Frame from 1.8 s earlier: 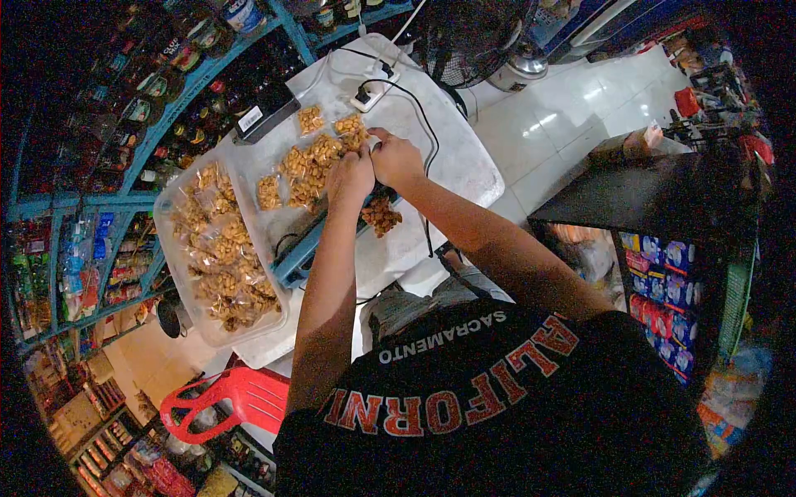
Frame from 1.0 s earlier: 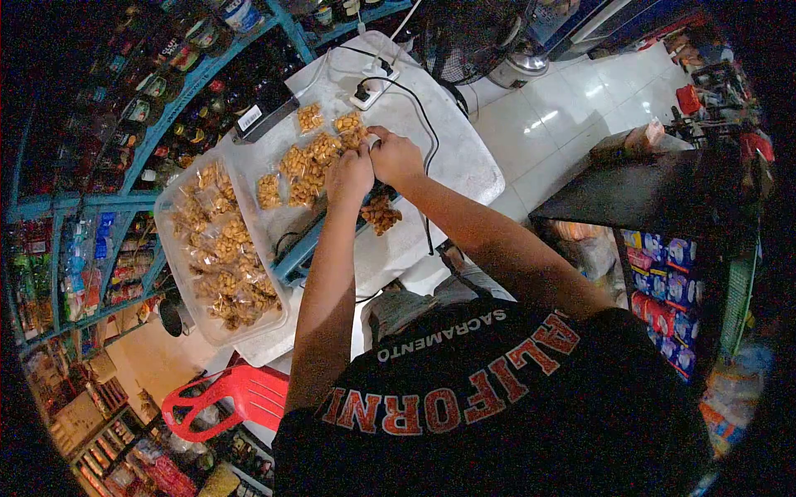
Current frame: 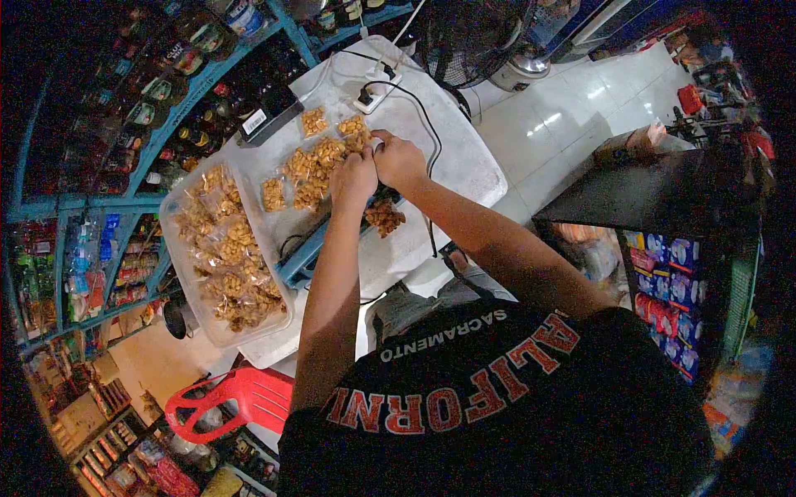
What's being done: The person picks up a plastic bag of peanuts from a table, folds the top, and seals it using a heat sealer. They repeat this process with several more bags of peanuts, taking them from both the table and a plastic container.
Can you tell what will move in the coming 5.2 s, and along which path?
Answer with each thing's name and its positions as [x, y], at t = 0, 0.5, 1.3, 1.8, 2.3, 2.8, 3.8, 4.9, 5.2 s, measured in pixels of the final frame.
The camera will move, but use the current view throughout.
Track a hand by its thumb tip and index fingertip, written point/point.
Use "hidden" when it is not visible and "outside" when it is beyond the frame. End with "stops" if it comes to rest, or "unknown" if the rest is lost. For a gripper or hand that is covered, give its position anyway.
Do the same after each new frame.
blue heat sealer: [318, 242] [320, 239] [350, 216] stops
small clear bag of peanuts: [383, 219] [383, 219] [383, 219] [386, 220] [382, 215] [381, 210] [475, 188] hidden hidden
left hand: [367, 159]/[363, 147] [371, 152]/[363, 148] [395, 178]/[375, 165] [397, 194]/[379, 169] [340, 195]/[343, 184] [340, 198]/[348, 188] [425, 197]/[414, 170] [238, 185]/[226, 178] [208, 283]/[200, 275]
right hand: [381, 146]/[374, 135] [381, 147]/[375, 137] [431, 205]/[431, 199] [395, 223]/[392, 218] [392, 227]/[389, 220] [394, 222]/[391, 215] [499, 222]/[482, 193] [479, 242]/[470, 212] [445, 244]/[434, 221]

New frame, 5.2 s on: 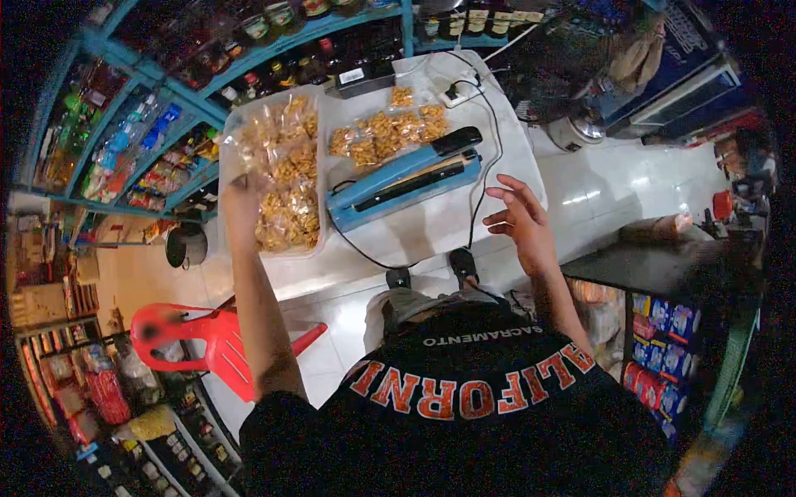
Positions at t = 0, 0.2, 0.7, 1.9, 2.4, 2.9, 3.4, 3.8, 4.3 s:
small clear bag of peanuts: hidden hidden hidden [270, 233] [444, 238] [470, 229] [464, 226] [465, 230] [459, 229]
left hand: [263, 175]/[256, 169] [260, 208]/[253, 188] [298, 216]/[299, 196] [277, 225]/[273, 223] [432, 230]/[422, 228] [464, 231]/[457, 211] [447, 221]/[446, 214] [459, 221]/[458, 210] [455, 211]/[453, 205]
right hand: [507, 194]/[500, 179] [484, 197]/[477, 182] [462, 206]/[460, 190] [445, 214]/[446, 191] [450, 237]/[445, 215] [490, 209]/[476, 200] [477, 218]/[469, 207] [475, 220]/[468, 214] [475, 214]/[464, 207]

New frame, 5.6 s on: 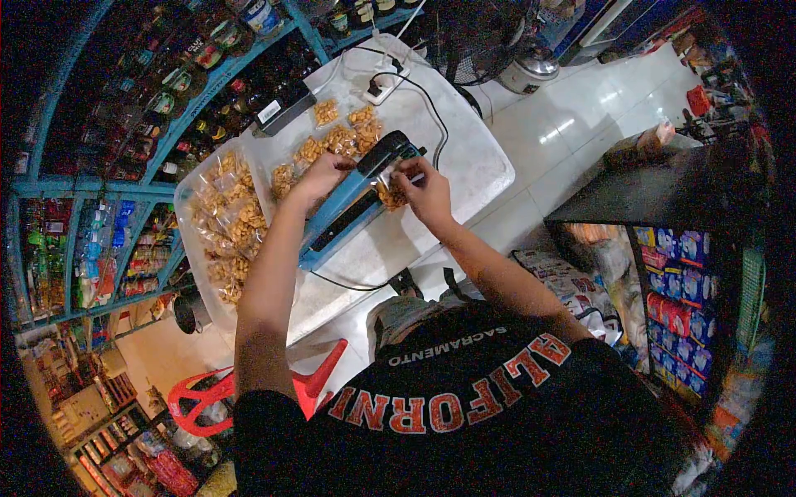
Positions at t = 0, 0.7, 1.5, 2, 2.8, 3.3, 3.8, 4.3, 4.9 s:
right hand: [397, 174]/[402, 171] [399, 176]/[402, 172] [390, 189]/[392, 182] [390, 191]/[393, 180] [409, 149]/[408, 140] [394, 161]/[390, 135] [389, 166]/[383, 135] [385, 166]/[383, 138] [357, 117]/[371, 91]

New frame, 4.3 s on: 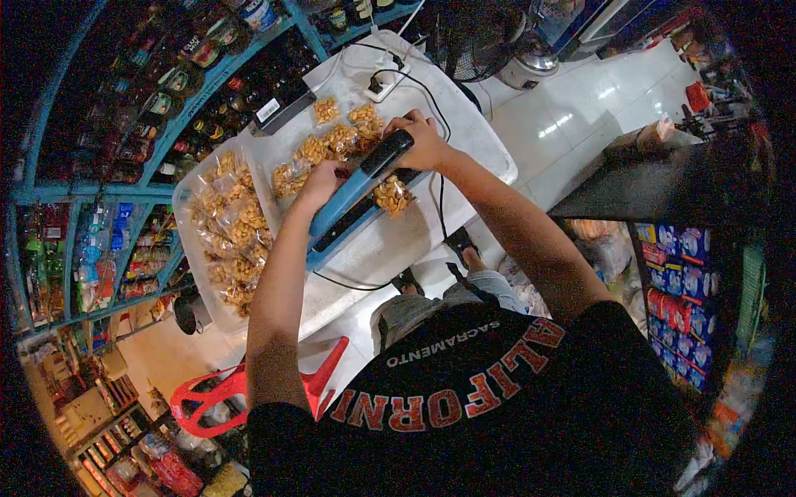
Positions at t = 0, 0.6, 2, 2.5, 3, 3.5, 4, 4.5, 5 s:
blue heat sealer: [359, 196] [354, 201] [328, 225] stops
left hand: [347, 179]/[350, 171] [350, 178]/[347, 174] [381, 146]/[372, 156] stops
right hand: [388, 164]/[386, 137] [361, 116]/[374, 89] [385, 128]/[390, 129] stops

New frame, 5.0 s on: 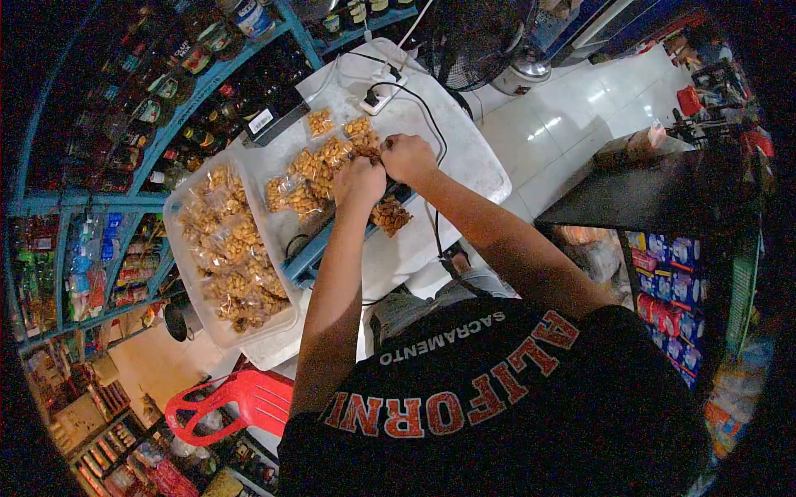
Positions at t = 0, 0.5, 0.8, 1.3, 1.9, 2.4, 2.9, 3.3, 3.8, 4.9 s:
blue heat sealer: [323, 245] [323, 245] [323, 243] [323, 244] [323, 244] [322, 245] [323, 245] [331, 229] [357, 226] [356, 213]
left hand: [375, 163]/[365, 168] [373, 162]/[366, 168] [373, 163]/[365, 168] [373, 161]/[364, 169] [372, 163]/[365, 168] [373, 164]/[365, 167] [373, 162]/[365, 168] [375, 159]/[362, 166] [381, 150]/[367, 149] [350, 199]/[357, 193]
right hand: [383, 145]/[389, 147] [384, 149]/[393, 149] [384, 146]/[393, 150] [385, 147]/[394, 149] [385, 146]/[394, 150] [385, 146]/[394, 149] [385, 149]/[394, 150] [417, 146]/[429, 130] [401, 229]/[394, 229] [400, 222]/[396, 224]

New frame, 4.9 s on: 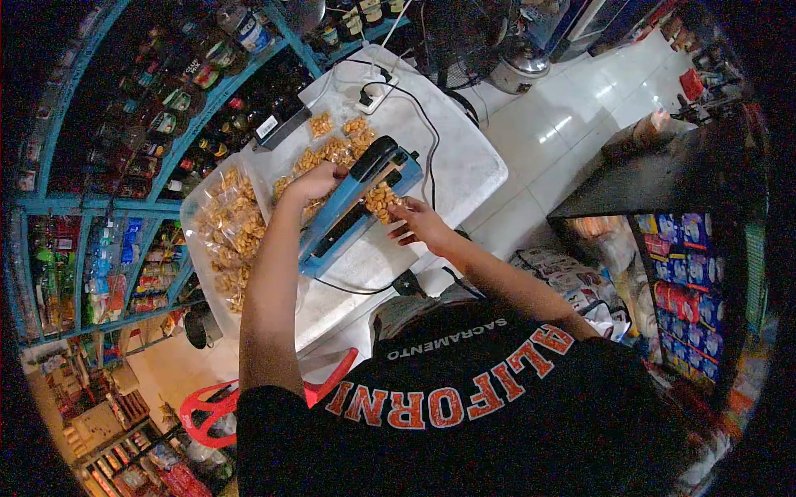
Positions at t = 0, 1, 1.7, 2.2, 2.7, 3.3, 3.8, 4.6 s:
small clear bag of peanuts: [382, 201] [470, 189] [345, 176] [298, 200] [281, 216] stops
left hand: [346, 188]/[353, 183] [358, 167]/[351, 148] [307, 164]/[297, 163] [279, 179]/[275, 179] [214, 246]/[207, 243] [267, 271]/[261, 263] [270, 274]/[266, 272] [240, 299]/[238, 301]
right hand: [391, 205]/[390, 209] [492, 209]/[479, 198] [440, 251]/[428, 225] [428, 266]/[417, 247] [397, 269]/[388, 252] [381, 277]/[373, 261] [384, 283]/[376, 266] [341, 294]/[324, 261]

